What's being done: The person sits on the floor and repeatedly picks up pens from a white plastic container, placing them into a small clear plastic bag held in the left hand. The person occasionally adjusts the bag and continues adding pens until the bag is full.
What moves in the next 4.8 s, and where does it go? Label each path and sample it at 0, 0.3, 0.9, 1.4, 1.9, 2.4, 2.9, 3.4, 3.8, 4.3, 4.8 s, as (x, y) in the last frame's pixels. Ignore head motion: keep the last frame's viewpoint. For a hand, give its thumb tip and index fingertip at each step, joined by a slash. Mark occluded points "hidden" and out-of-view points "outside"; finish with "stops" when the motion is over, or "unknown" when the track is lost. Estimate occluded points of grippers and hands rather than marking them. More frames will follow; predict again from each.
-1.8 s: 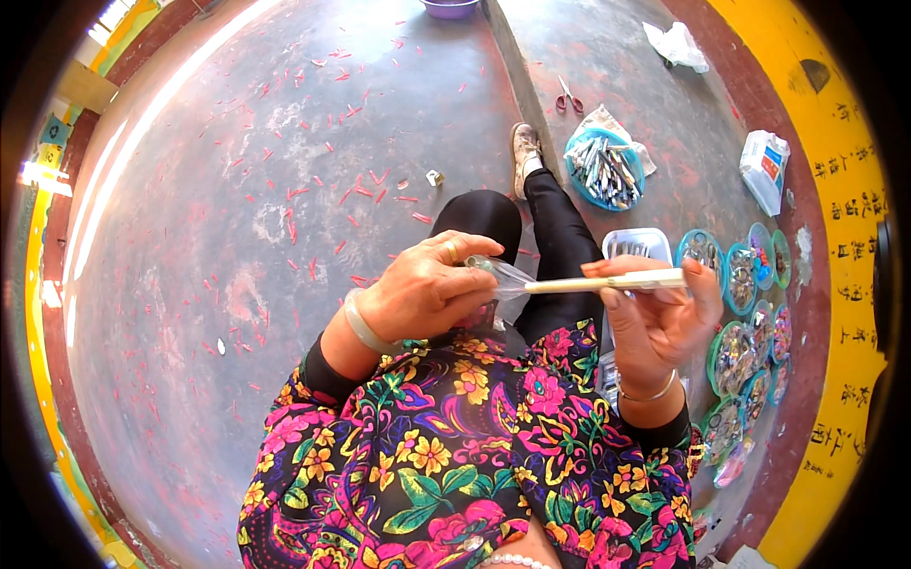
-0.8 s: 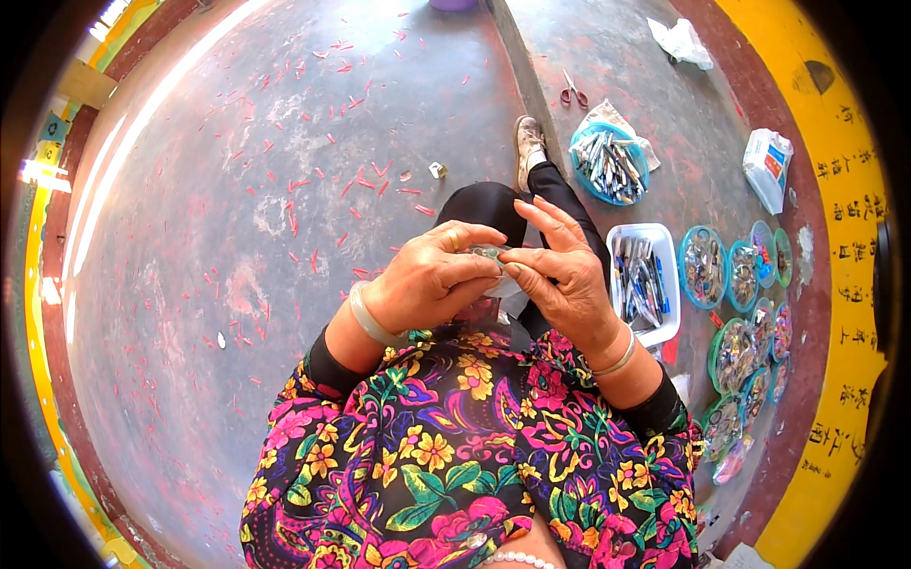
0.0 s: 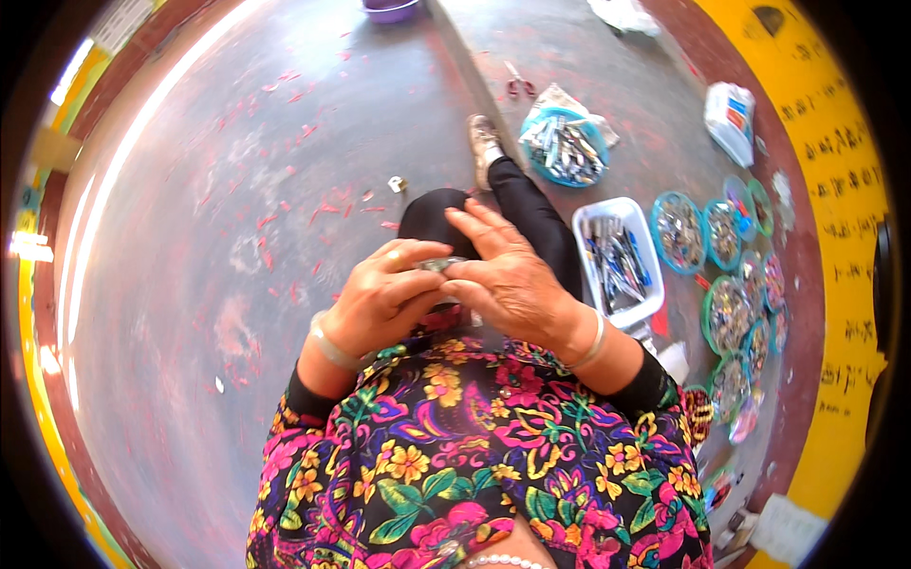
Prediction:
small clear plastic bag: (444, 275) (455, 282) (464, 283) (463, 284) (465, 283) (460, 282) (458, 284) (456, 286) (446, 281) (448, 283) (454, 287)
white pen: hidden hidden hidden (623, 277) (563, 329) (559, 326) (534, 265) (464, 272) hidden hidden hidden
right hand: (454, 286)/(451, 270) (543, 231)/(535, 214) (604, 271)/(607, 271) (634, 266)/(636, 266) (588, 297)/(581, 288) (565, 330)/(552, 319) (573, 261)/(575, 221) (472, 272)/(474, 259) (456, 289)/(458, 273) (601, 204)/(585, 199) (614, 265)/(612, 261)

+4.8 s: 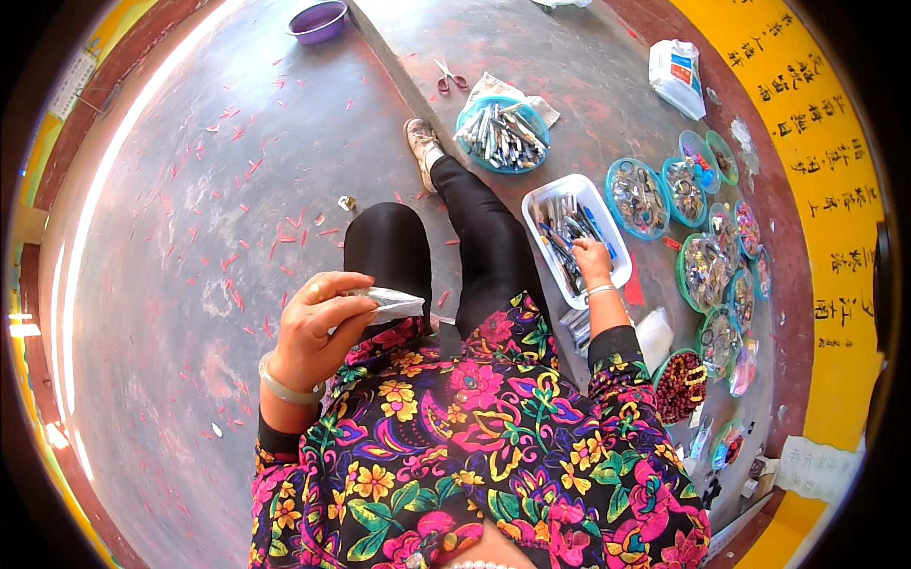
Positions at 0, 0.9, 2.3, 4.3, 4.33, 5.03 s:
left hand: (371, 315)/(372, 302) (376, 314)/(380, 302) (381, 319)/(383, 308) (385, 332)/(389, 320) stops
right hand: (575, 244)/(572, 240) (570, 250)/(570, 245) (534, 280)/(547, 245) (418, 299)/(411, 293) (416, 301)/(410, 294) (397, 298)/(395, 286)

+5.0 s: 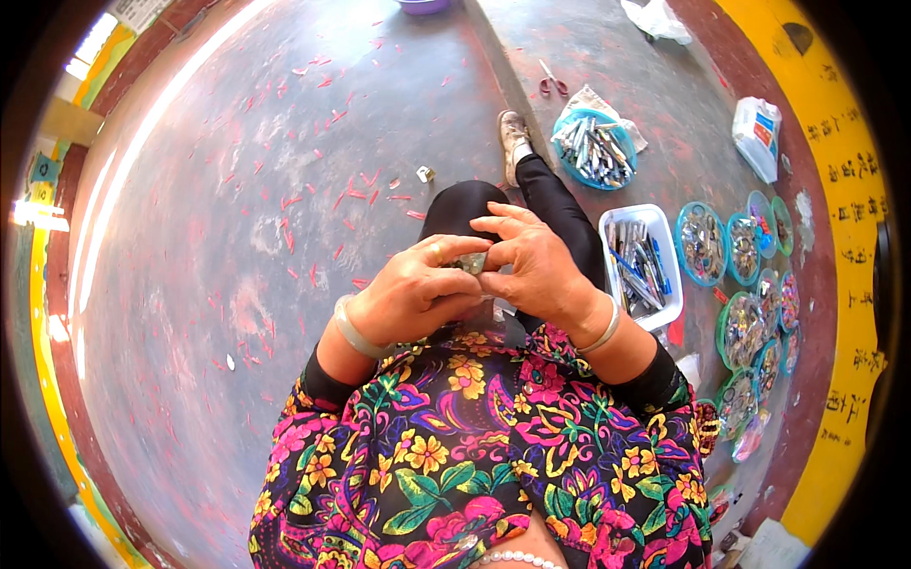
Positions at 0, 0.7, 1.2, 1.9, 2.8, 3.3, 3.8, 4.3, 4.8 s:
small clear plastic bag: (471, 267) (482, 280) (486, 277) (489, 272) (488, 279) (491, 285) (491, 276) (485, 274) (497, 267)
blue pen with clear cap: hidden hidden hidden (650, 252) (608, 278) (554, 263) (498, 258) (492, 262) hidden
left hand: (474, 301)/(476, 290) (461, 289)/(465, 279) (463, 286)/(469, 277) (468, 279)/(473, 271) (471, 288)/(472, 280) (472, 290)/(474, 283) (481, 281)/(482, 271) (477, 276)/(480, 269) (478, 274)/(489, 249)
right hand: (484, 274)/(483, 262) (645, 294)/(645, 291) (625, 273)/(627, 268) (642, 261)/(647, 254) (630, 277)/(609, 253) (582, 260)/(584, 225) (510, 258)/(512, 239) (504, 279)/(500, 250) (483, 282)/(475, 249)

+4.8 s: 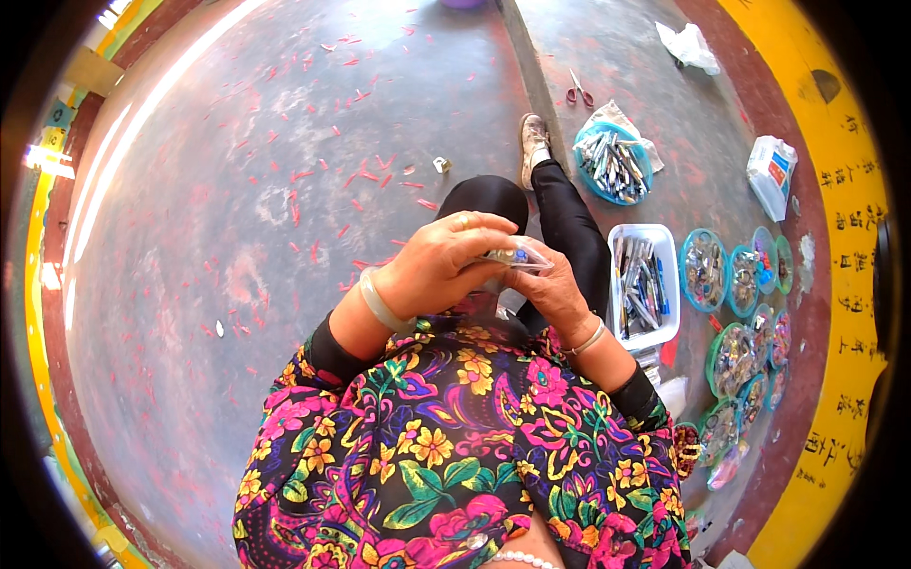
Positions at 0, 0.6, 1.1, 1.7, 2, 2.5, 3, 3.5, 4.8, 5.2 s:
small clear plastic bag: (517, 263) (491, 253) (494, 254) (502, 249) (502, 248) (500, 260) (487, 252) (483, 255) (483, 254) (496, 249)
left hand: (498, 266)/(514, 244) (475, 264)/(489, 225) (481, 269)/(490, 233) (485, 270)/(497, 227) (495, 272)/(497, 227) (494, 275)/(503, 231) (486, 277)/(491, 230) (481, 267)/(479, 234) (475, 263)/(487, 229) (485, 262)/(500, 224)

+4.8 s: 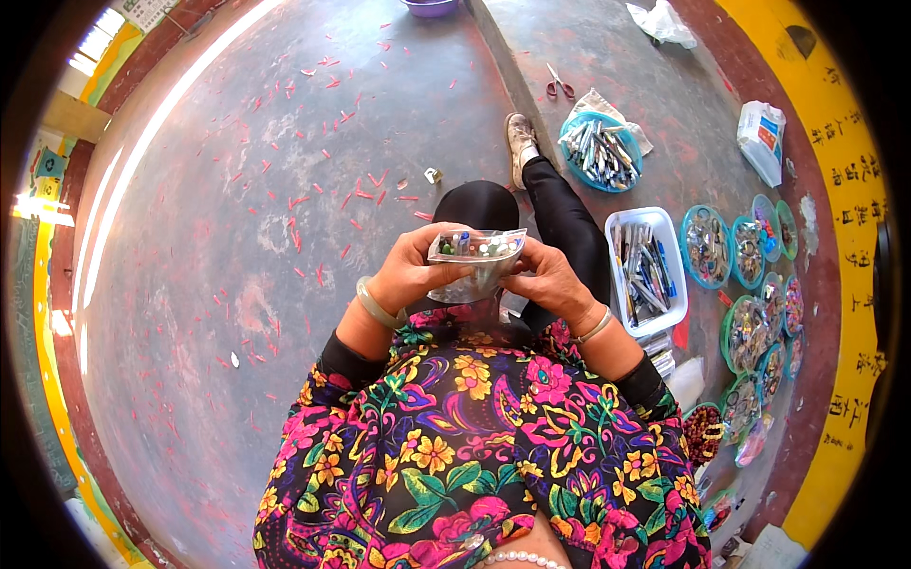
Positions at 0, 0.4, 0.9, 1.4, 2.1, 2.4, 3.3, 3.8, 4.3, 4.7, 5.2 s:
small clear plastic bag: (475, 260) (487, 254) (481, 251) (471, 246) (470, 243) (473, 245) (475, 239) (474, 241) (477, 242) (482, 241) (471, 243)
translucent white pen: hidden hidden hidden hidden hidden hidden (644, 246) (560, 204) (490, 219) (488, 213) (476, 231)
left hand: (468, 270)/(476, 236) (476, 268)/(487, 229) (469, 264)/(479, 229) (458, 260)/(473, 227) (449, 254)/(461, 223) (454, 254)/(463, 224) (455, 250)/(469, 217) (464, 257)/(479, 216) (470, 260)/(483, 212) (474, 257)/(483, 211) (470, 252)/(481, 210)
right hand: (499, 279)/(489, 253) (504, 270)/(495, 251) (499, 269)/(489, 247) (494, 259)/(488, 238) (656, 309)/(658, 300) (656, 307)/(655, 299) (670, 266)/(669, 257) (625, 201)/(622, 176) (534, 199)/(525, 170) (511, 192)/(497, 171) (491, 224)/(478, 214)

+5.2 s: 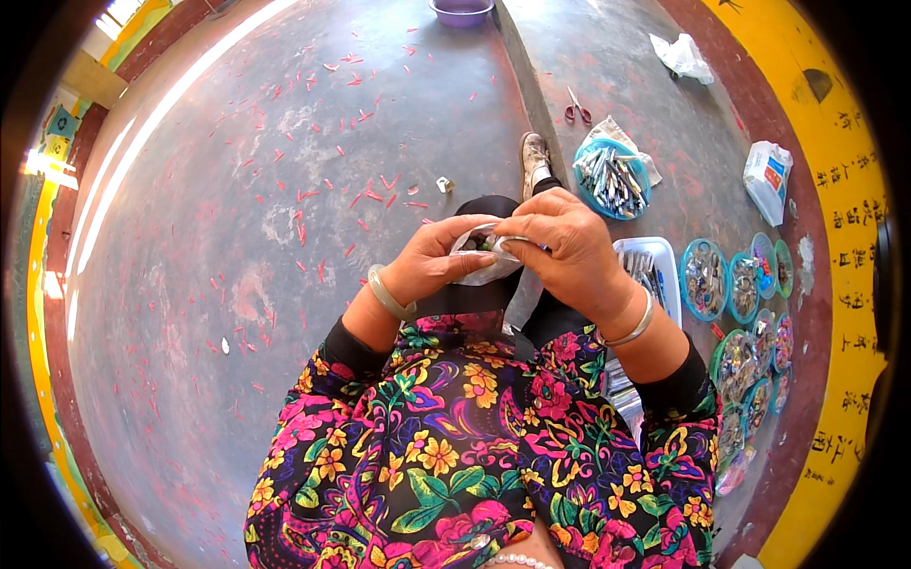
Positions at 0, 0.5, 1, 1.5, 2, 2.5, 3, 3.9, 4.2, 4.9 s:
small clear plastic bag: (488, 255) (489, 249) (487, 250) (491, 251) (492, 252) (492, 251) (490, 251) (512, 258) stops
cream pen with grey tip: hidden hidden hidden hidden (635, 322) (635, 324) (551, 345) (549, 282) (587, 265) (556, 226)
left hand: (488, 263)/(501, 224) (481, 261)/(492, 218) (472, 258)/(483, 225) (477, 259)/(486, 224) (477, 258)/(488, 226) (480, 258)/(489, 227) (479, 257)/(492, 225) (499, 263)/(515, 235) (502, 264)/(517, 232) (507, 272)/(524, 230)
right hand: (515, 238)/(504, 227) (581, 223)/(578, 211) (650, 315)/(649, 312) (613, 300)/(617, 298) (645, 305)/(648, 302) (660, 297)/(659, 285) (573, 366)/(568, 361) (552, 273)/(559, 269) (622, 256)/(621, 248) (617, 206)/(616, 184)

